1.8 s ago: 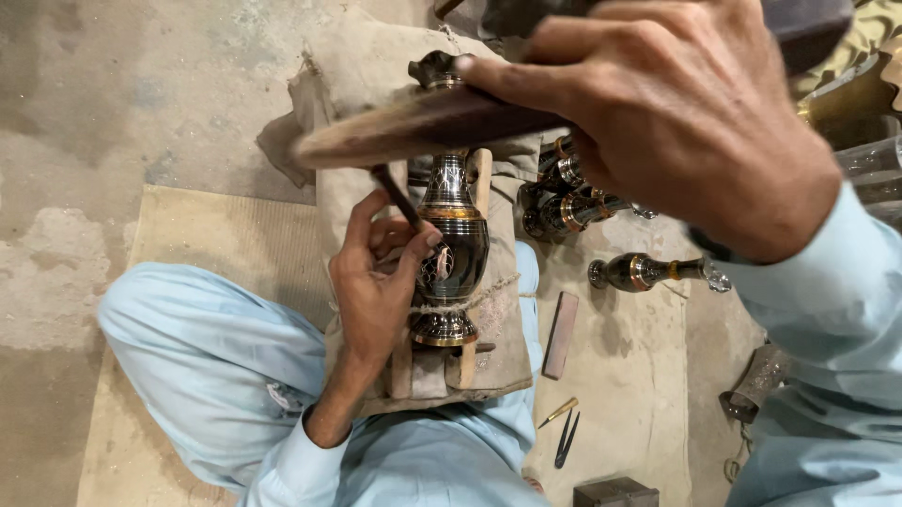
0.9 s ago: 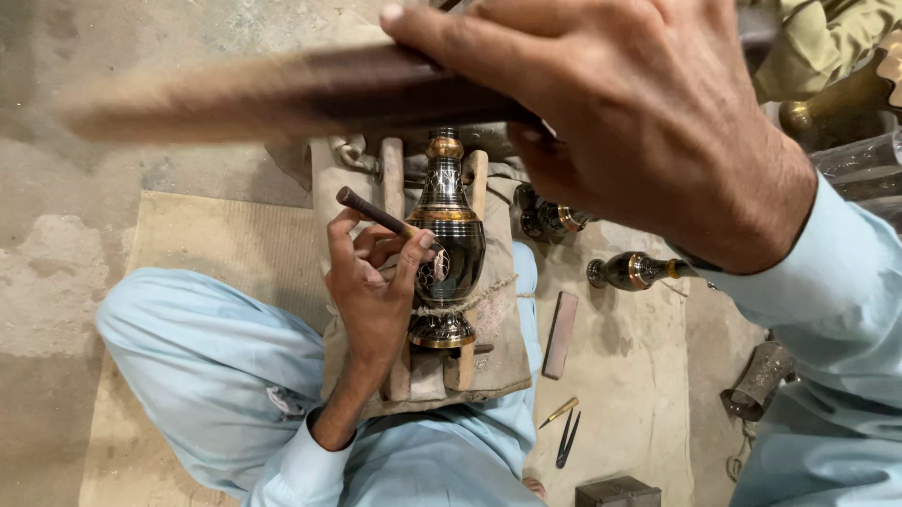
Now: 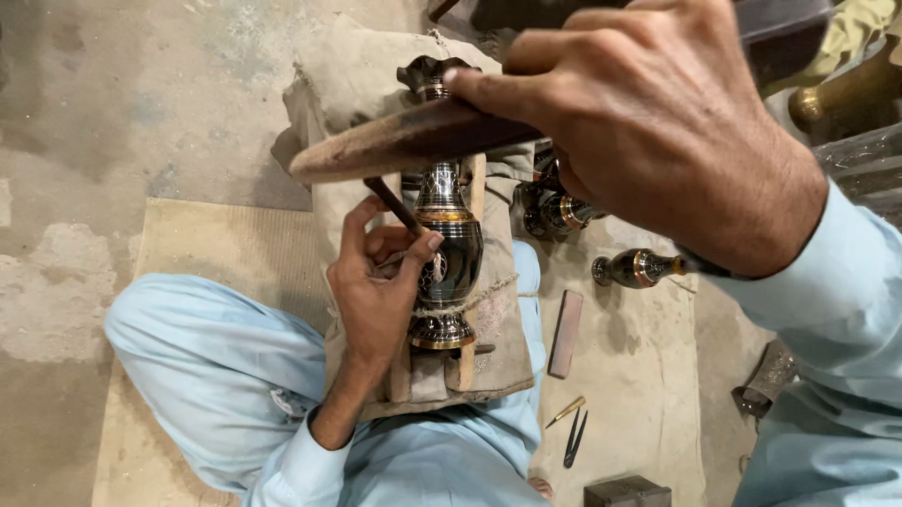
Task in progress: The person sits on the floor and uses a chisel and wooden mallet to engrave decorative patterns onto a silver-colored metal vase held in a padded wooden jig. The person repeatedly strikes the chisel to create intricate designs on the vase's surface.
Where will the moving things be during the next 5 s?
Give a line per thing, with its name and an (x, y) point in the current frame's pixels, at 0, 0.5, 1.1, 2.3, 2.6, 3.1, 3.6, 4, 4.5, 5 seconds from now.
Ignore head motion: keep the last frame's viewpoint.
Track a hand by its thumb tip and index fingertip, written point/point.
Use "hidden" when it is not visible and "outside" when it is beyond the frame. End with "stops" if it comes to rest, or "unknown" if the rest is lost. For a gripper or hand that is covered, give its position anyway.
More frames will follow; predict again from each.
wooden mallet stick: (536, 107) (557, 124) (515, 116) (641, 259) (600, 303) (583, 256) (507, 284) (503, 294) (572, 292) (516, 280)
small metal chisel: (399, 208) (400, 208) (414, 206) (491, 253) (486, 270) (471, 226) (400, 252) (433, 251) (468, 197) (501, 206)
engraved metal vase: (443, 221) (443, 221) (443, 221) (443, 221) (443, 221) (443, 221) (463, 239) (486, 239) (486, 187) (486, 187)
left hand: (432, 234)/(389, 195) (430, 233)/(388, 194) (435, 239)/(405, 197) (445, 262)/(508, 242) (449, 263)/(498, 257) (447, 251)/(477, 217) (402, 287)/(401, 245) (429, 287)/(422, 237) (464, 234)/(464, 175) (481, 234)/(506, 192)
right hand: (525, 88)/(471, 77) (567, 113)/(503, 85) (581, 149)/(542, 59) (634, 290)/(672, 236) (624, 295)/(633, 266) (615, 305)/(621, 246) (499, 335)/(497, 260) (493, 331)/(491, 262) (506, 317)/(521, 307) (513, 317)/(529, 265)

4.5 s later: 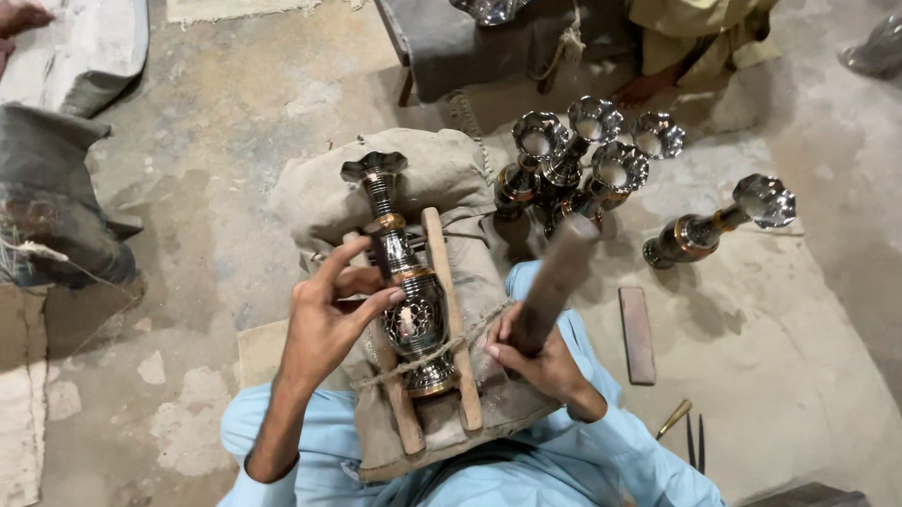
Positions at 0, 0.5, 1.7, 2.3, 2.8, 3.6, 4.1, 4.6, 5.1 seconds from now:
wooden mallet stick: (550, 289) (495, 299) (566, 341) (549, 290) (559, 294) (512, 250) (481, 197) (452, 160) (445, 154)
small metal chisel: (382, 262) (400, 261) (421, 303) (422, 290) (428, 296) (405, 256) (368, 236) (325, 249) (323, 260)
left hand: (393, 296)/(370, 245) (391, 296)/(399, 246) (386, 316)/(423, 290) (392, 304)/(425, 279) (392, 305)/(428, 278) (384, 294)/(399, 242) (373, 278)/(358, 229) (354, 271)/(316, 240) (349, 274)/(300, 245)
right hand: (485, 345)/(498, 328) (511, 334)/(499, 279) (532, 318)/(566, 284) (524, 313)/(543, 276) (522, 310)/(539, 284) (543, 289)/(530, 236) (517, 224)/(487, 170) (486, 161)/(405, 135) (446, 149)/(351, 138)

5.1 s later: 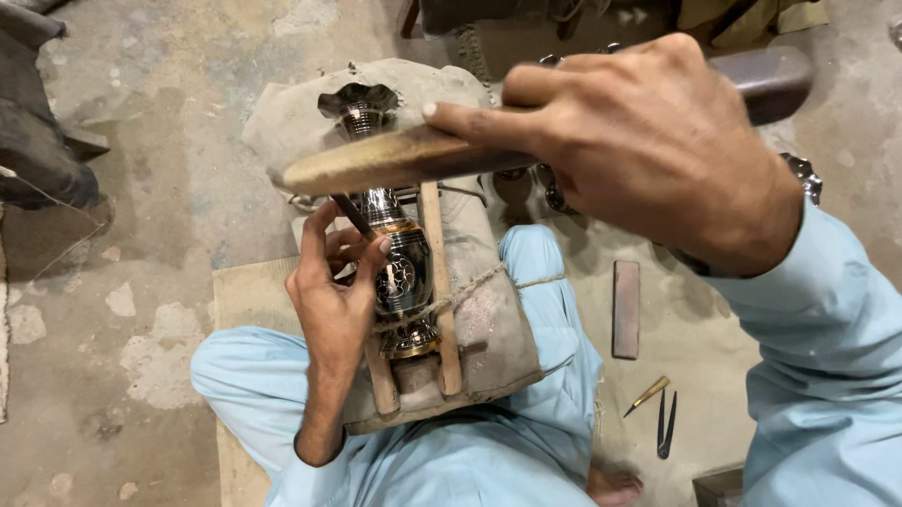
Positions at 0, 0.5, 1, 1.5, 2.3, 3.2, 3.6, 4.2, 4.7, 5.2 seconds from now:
wooden mallet stick: (528, 134) (484, 145) (444, 120) (418, 117) (407, 108) (483, 136) (577, 183) (577, 190) (575, 193) (568, 201)
small metal chisel: (358, 221) (352, 230) (350, 222) (350, 220) (359, 215) (369, 211) (354, 205) (434, 216) (441, 218) (417, 211)
left hand: (382, 240)/(338, 201) (381, 239)/(332, 216) (387, 239)/(342, 212) (384, 238)/(343, 210) (386, 243)/(349, 209) (384, 248)/(359, 205) (372, 241)/(342, 187) (411, 248)/(438, 198) (414, 253)/(439, 201) (402, 250)/(413, 199)
right hand: (527, 128)/(433, 96) (502, 137)/(433, 98) (478, 100)/(394, 65) (466, 83)/(387, 46) (504, 128)/(444, 60) (525, 167)/(500, 95) (524, 286)/(529, 234) (566, 259)/(590, 194) (576, 263)/(579, 196) (572, 228)/(562, 168)

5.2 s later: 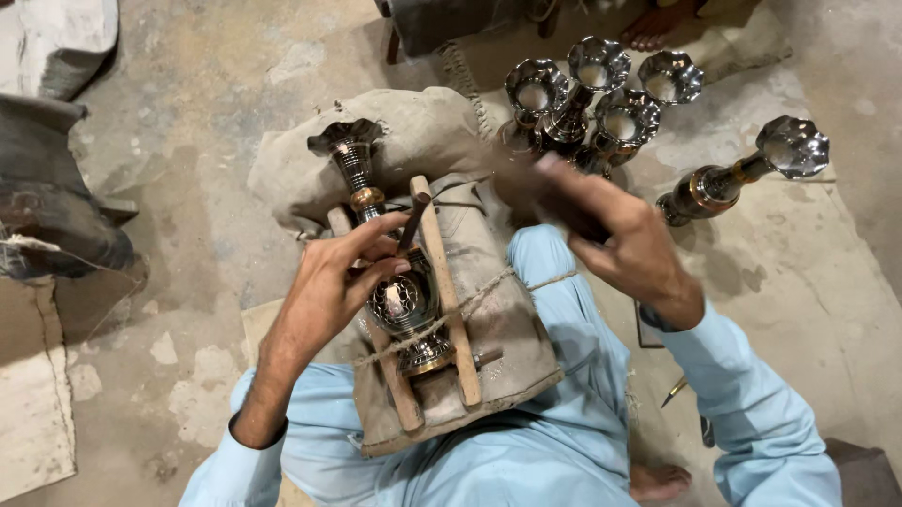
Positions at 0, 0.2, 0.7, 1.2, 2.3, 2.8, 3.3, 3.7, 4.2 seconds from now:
wooden mallet stick: (557, 197) (548, 138) (521, 211) (533, 191) (565, 228) (533, 211) (541, 204) (554, 213) (559, 188)
small metal chisel: (411, 228) (403, 225) (410, 216) (419, 223) (437, 236) (410, 216) (424, 224) stops
left hand: (403, 267)/(406, 217) (401, 263)/(394, 210) (408, 258)/(405, 205) (401, 262)/(415, 205) (424, 269)/(436, 218) (413, 257)/(401, 202) (416, 261)/(415, 211) stops
right hand: (566, 222)/(544, 166) (563, 213)/(558, 136) (558, 242)/(516, 194) (578, 217)/(558, 156) (583, 263)/(579, 214) (583, 249)/(559, 186) (581, 230)/(554, 168) (601, 259)/(575, 192) (592, 241)/(559, 174)

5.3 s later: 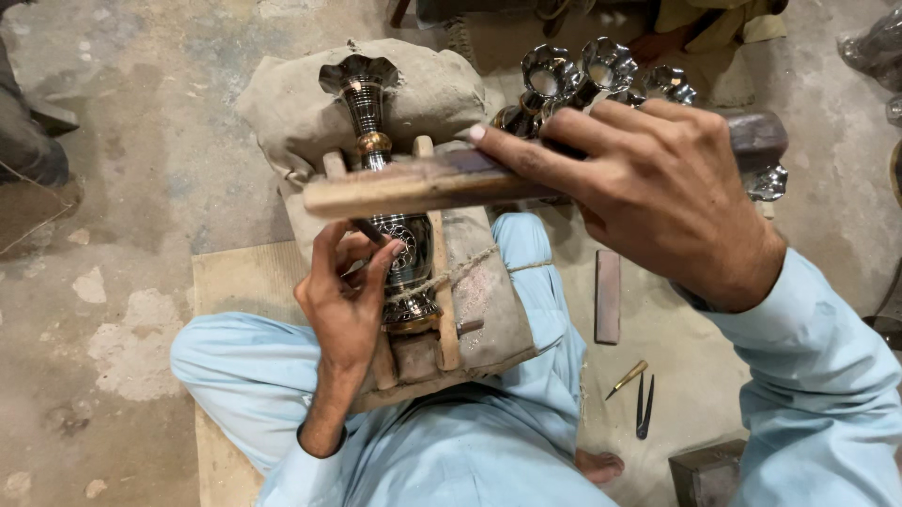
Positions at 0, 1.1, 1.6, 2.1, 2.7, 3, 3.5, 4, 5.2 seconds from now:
wooden mallet stick: (528, 169) (561, 184) (470, 154) (624, 219) (474, 209) (482, 214) (474, 190) (545, 185) (565, 199)
small metal chisel: (372, 234) (374, 215) (373, 224) (333, 256) (336, 248) (350, 250) (350, 244) (362, 246) (367, 247)
left hand: (392, 244)/(357, 216) (396, 239)/(362, 200) (399, 241)/(364, 211) (371, 271)/(312, 243) (374, 254)/(326, 240) (379, 253)/(330, 238) (386, 249)/(337, 231) (385, 251)/(339, 233) (385, 259)/(350, 232)
right hand: (537, 174)/(481, 118) (573, 188)/(524, 143) (532, 197)/(505, 114) (521, 282)/(543, 255) (546, 239)/(534, 177) (501, 220)/(425, 195) (542, 175)/(465, 131) (535, 184)/(457, 160) (594, 179)/(550, 159)

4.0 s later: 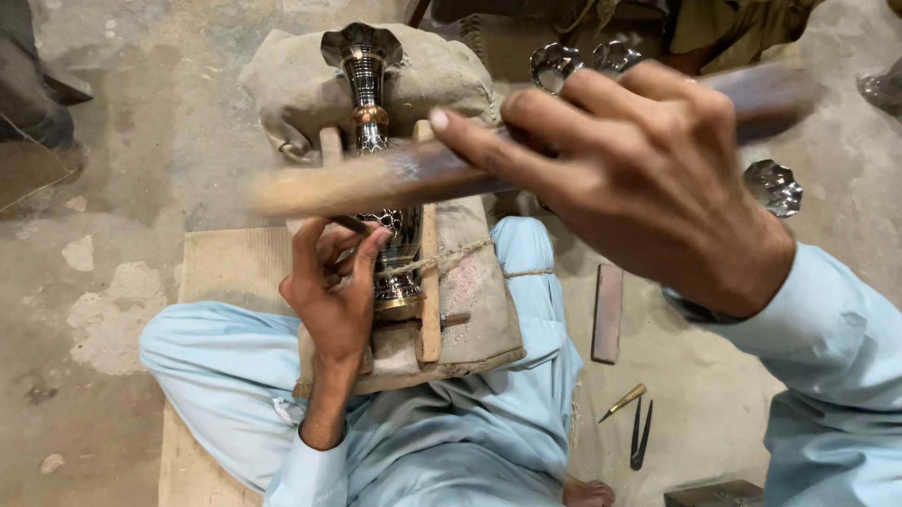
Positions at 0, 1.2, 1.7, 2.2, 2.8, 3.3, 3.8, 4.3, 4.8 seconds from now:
wooden mallet stick: (521, 152) (545, 180) (554, 185) (570, 184) (520, 183) (469, 187) (425, 179) (541, 183) (547, 165)
small metal chisel: (355, 225) (360, 226) (372, 238) (376, 232) (381, 225) (280, 237) (327, 248) (305, 219) (375, 184)
engraved metal vase: (389, 211) (389, 211) (389, 211) (389, 211) (389, 211) (392, 182) (383, 185) (381, 172) (381, 172)
left hand: (377, 234)/(334, 208) (376, 241)/(345, 208) (386, 240)/(353, 226) (384, 247)/(348, 229) (387, 246)/(365, 210) (301, 268)/(281, 217) (339, 279)/(334, 225) (333, 254)/(300, 200) (382, 220)/(366, 162)
right hand: (515, 157)/(439, 114) (575, 167)/(530, 134) (554, 180)/(502, 148) (553, 187)/(504, 155) (578, 209)/(566, 148) (472, 256)/(445, 170) (433, 251)/(413, 177) (488, 268)/(496, 217) (532, 268)/(556, 219)

